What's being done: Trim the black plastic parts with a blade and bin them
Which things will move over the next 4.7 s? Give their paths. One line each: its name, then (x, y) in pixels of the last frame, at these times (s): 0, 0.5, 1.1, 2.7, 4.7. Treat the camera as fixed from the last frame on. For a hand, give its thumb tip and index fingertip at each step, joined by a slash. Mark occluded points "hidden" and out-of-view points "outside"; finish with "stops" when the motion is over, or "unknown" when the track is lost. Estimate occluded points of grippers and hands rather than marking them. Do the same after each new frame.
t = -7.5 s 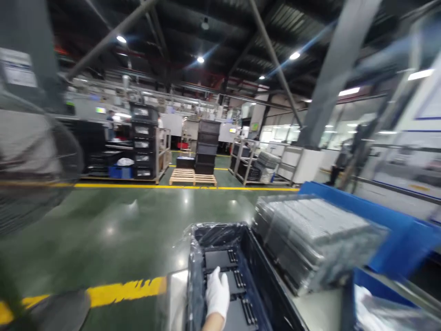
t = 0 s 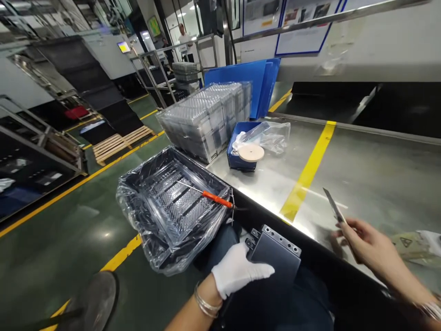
slim metal trimming blade: (340, 221) (359, 294) (330, 286) (326, 284) (310, 329)
right hand: (334, 214)/(334, 224) (370, 320)/(345, 297) (341, 305)/(328, 288) (327, 290)/(319, 286) outside

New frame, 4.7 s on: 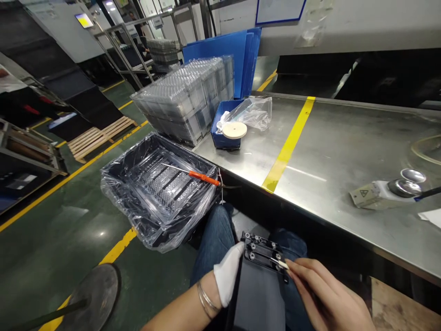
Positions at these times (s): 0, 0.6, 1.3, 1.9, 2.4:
black plastic part: hidden (258, 286) (237, 255) (242, 254) (247, 252)
slim metal trimming blade: (281, 264) (283, 267) (268, 244) (277, 240) (284, 238)
right hand: (299, 281)/(286, 272) (304, 286)/(288, 277) (278, 254)/(269, 242) (282, 252)/(273, 241) (290, 250)/(279, 238)

